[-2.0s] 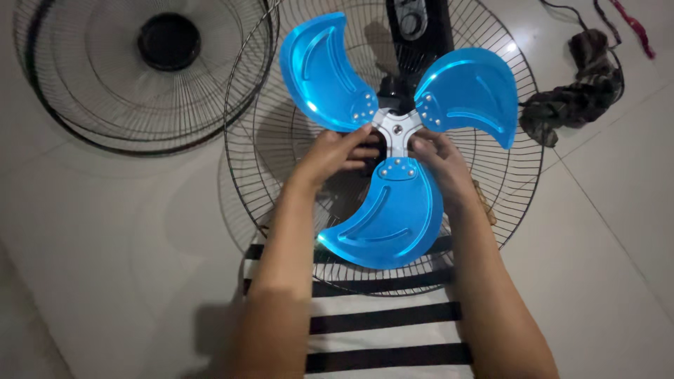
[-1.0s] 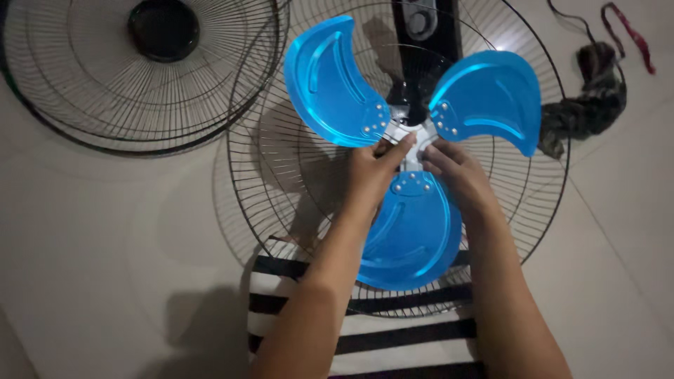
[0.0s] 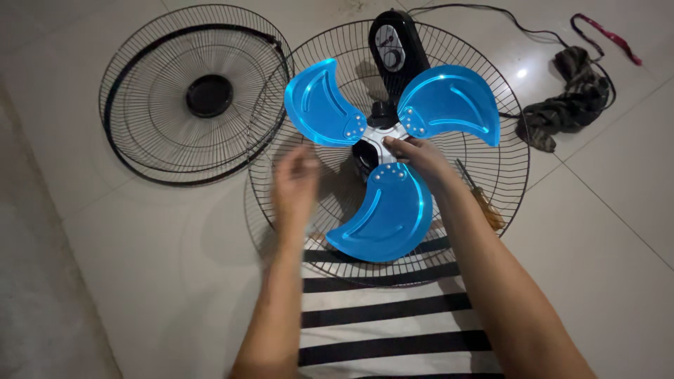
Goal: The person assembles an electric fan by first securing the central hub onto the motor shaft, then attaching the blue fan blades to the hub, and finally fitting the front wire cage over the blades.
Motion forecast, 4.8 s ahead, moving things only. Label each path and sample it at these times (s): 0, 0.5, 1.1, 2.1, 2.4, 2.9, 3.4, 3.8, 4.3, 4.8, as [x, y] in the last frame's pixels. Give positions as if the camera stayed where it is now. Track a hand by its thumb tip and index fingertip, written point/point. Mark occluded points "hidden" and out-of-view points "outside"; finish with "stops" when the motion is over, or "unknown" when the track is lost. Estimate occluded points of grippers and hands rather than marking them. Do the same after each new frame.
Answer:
blue three-blade fan propeller: [386, 140] [394, 141] [416, 143] [439, 168] [442, 174] [418, 190] [401, 182] stops
black fan body with rear wire cage: [379, 142] [383, 145] [377, 156] [381, 171] [387, 176] [370, 197] [382, 198] [388, 199] [384, 204] [384, 204]
left hand: [313, 165]/[301, 154] [278, 179]/[282, 172] [332, 211]/[295, 171] [418, 293]/[391, 242] [411, 313]/[382, 263] [436, 198]/[445, 177] [382, 169]/[374, 162] [398, 181]/[384, 178] [392, 185]/[380, 177] [392, 184]/[382, 179]
right hand: [388, 140]/[391, 153] [399, 145]/[399, 153] [428, 144]/[422, 154] [442, 156]/[434, 177] [447, 169]/[438, 187] [439, 199]/[422, 188] [439, 199]/[422, 192] [429, 205]/[413, 196] [430, 205]/[414, 194] [437, 207]/[419, 193]

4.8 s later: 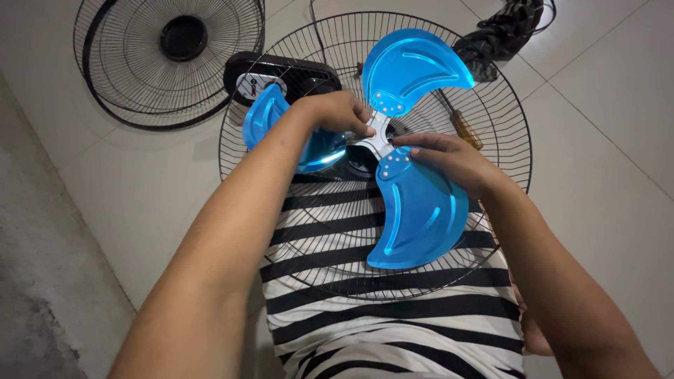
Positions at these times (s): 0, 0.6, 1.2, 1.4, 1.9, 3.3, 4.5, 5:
blue three-blade fan propeller: [376, 134] [376, 133] [372, 138] [373, 138] [362, 133] [436, 117] [461, 133] [446, 129]
black fan body with rear wire cage: [360, 153] [360, 153] [360, 153] [360, 153] [342, 154] [368, 121] [327, 88] [316, 94]
left hand: [369, 136]/[360, 133] [368, 136]/[361, 131] [367, 140]/[365, 129] [366, 142]/[367, 127] [359, 133]/[357, 96] [360, 128]/[304, 68] [380, 122]/[326, 64] [381, 134]/[327, 71]
right hand: [412, 154]/[395, 143] [413, 155]/[398, 140] [411, 193]/[412, 158] [409, 178]/[416, 139] [359, 133]/[356, 124] [439, 108]/[430, 100] [452, 125]/[448, 106] [450, 123]/[437, 107]

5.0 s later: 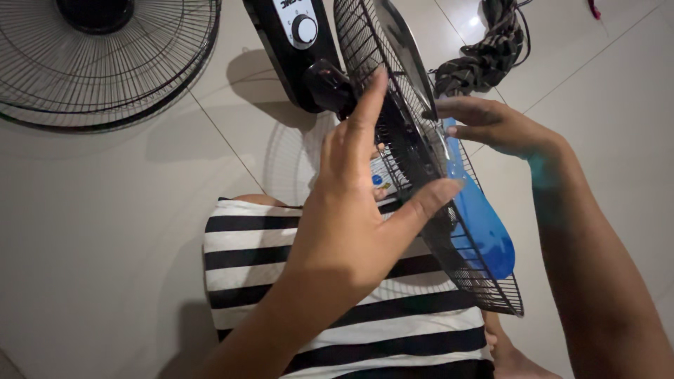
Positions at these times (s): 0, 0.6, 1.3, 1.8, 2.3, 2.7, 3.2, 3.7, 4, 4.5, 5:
blue three-blade fan propeller: [442, 137] [434, 137] [444, 144] [461, 139] [457, 139] [464, 138] [463, 134] [458, 142] [470, 132] [451, 133] [457, 129]
black fan body with rear wire cage: [398, 142] [388, 145] [378, 146] [370, 145] [371, 148] [381, 143] [407, 141] [417, 161] [404, 160] [398, 162] [388, 149]
left hand: [453, 194]/[373, 74] [450, 191]/[364, 75] [445, 194]/[357, 80] [448, 201]/[359, 85] [448, 207]/[361, 89] [457, 223]/[329, 101] [464, 212]/[347, 87] [513, 167]/[540, 92] [478, 139]/[498, 108] [429, 113]/[449, 99] [428, 62]/[432, 36]
right hand: [450, 133]/[435, 108] [444, 130]/[432, 125] [444, 151]/[436, 109] [473, 148]/[449, 112] [475, 161]/[456, 133] [474, 156]/[476, 118] [475, 150]/[461, 115] [470, 156]/[455, 121] [470, 154]/[457, 113] [465, 156]/[449, 119] [467, 157]/[455, 118]

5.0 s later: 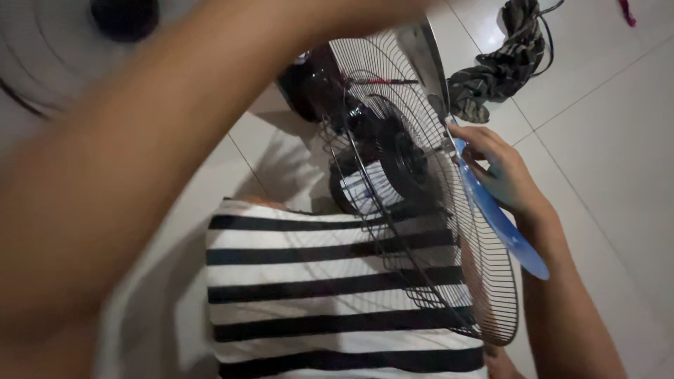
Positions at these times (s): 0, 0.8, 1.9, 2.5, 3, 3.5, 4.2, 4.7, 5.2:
blue three-blade fan propeller: [453, 137] [430, 107] [400, 114] [399, 107] [397, 100] [387, 92] [398, 94] [399, 99] [391, 96]
black fan body with rear wire cage: [384, 153] [365, 138] [361, 152] [360, 141] stops
left hand: [414, 73]/[417, 52] [303, 89]/[268, 40] [373, 137]/[398, 79] [381, 104]/[378, 101] [370, 94]/[368, 94] [363, 84]/[361, 85] [373, 82]/[372, 80] [372, 96]/[370, 95] [364, 88]/[362, 88]
right hand: [465, 165]/[449, 127] [443, 121]/[427, 103] [412, 128]/[387, 86] [423, 126]/[426, 77] [512, 137]/[495, 118] [496, 153]/[496, 131] [508, 151]/[500, 135] [509, 144]/[513, 126] [416, 104]/[400, 76]

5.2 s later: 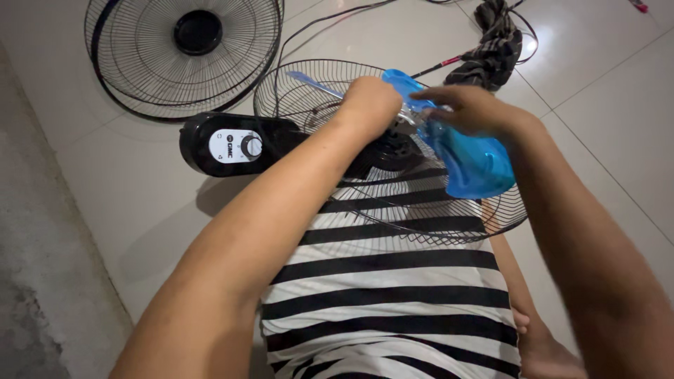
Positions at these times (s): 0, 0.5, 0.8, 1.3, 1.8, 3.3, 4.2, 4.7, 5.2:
blue three-blade fan propeller: [406, 114] [403, 118] [399, 113] [401, 118] [402, 119] [408, 123] [398, 142] [394, 148] [402, 132]
left hand: [382, 109]/[381, 110] [378, 125]/[376, 118] [378, 110]/[380, 108] [379, 112]/[379, 111] [379, 115]/[377, 115] [385, 114]/[387, 107] [369, 152]/[376, 136] [372, 156]/[381, 144] [379, 140]/[389, 124]
right hand: [427, 118]/[412, 96] [412, 124]/[399, 108] [411, 122]/[396, 106] [416, 124]/[400, 109] [415, 125]/[399, 108] [413, 126]/[403, 112] [411, 146]/[412, 142] [397, 153]/[398, 156] [409, 138]/[412, 133]

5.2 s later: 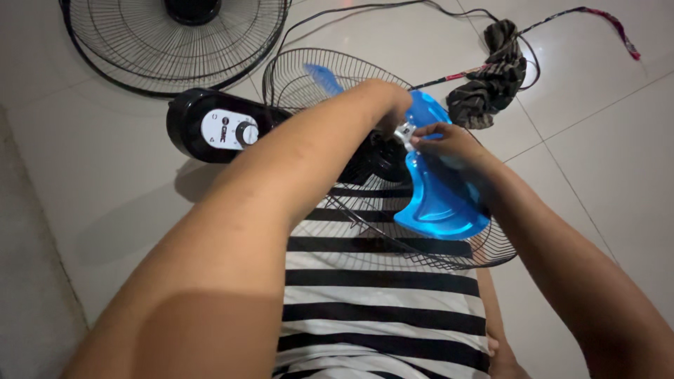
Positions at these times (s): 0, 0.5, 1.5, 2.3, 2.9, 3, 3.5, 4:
left hand: [381, 139]/[391, 124] [387, 135]/[401, 125] [392, 123]/[407, 118] [391, 129]/[402, 126] [384, 132]/[397, 127] [383, 133]/[396, 126] [400, 125]/[404, 112] [396, 130]/[401, 127]
right hand: [413, 140]/[415, 136] [420, 136]/[414, 127] [422, 131]/[417, 121] [420, 130]/[415, 120] [421, 129]/[415, 122] [436, 124]/[428, 116] [511, 152]/[510, 134] [489, 180]/[482, 165]

